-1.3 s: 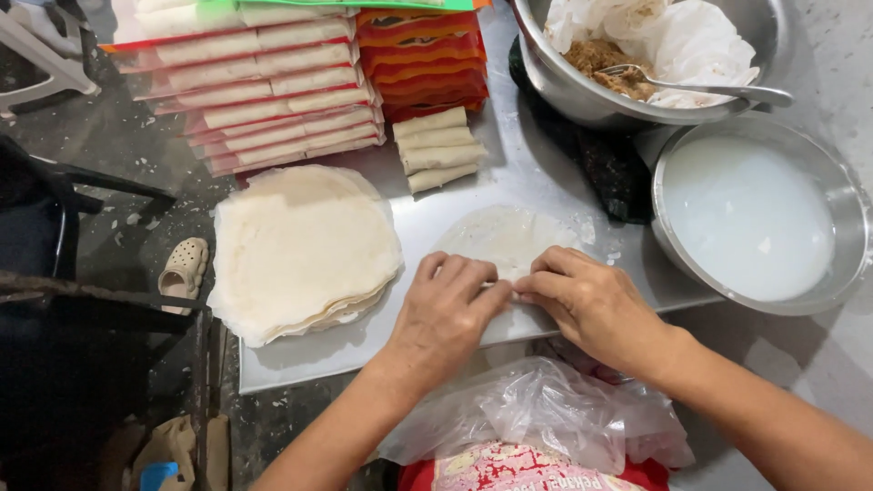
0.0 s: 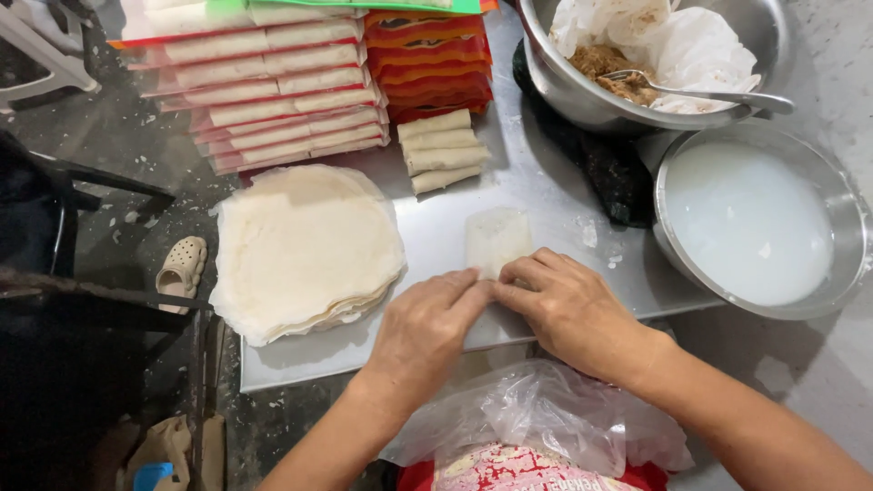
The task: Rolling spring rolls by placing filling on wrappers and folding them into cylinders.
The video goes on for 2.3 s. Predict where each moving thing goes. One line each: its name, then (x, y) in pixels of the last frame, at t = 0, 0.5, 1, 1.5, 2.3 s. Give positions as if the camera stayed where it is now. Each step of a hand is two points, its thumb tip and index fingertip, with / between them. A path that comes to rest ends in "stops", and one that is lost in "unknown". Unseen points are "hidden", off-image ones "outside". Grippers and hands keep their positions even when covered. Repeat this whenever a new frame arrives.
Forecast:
thin spring roll wrapper with filling: (496, 254) (497, 249) (501, 245) (504, 245) (507, 222)
left hand: (475, 293)/(489, 286) (488, 280)/(493, 282) (494, 267)/(493, 267) (488, 238)/(484, 247) (471, 234)/(481, 226)
right hand: (513, 291)/(489, 292) (508, 282)/(505, 278) (509, 268)/(511, 267) (516, 249)/(515, 251) (532, 218)/(517, 222)

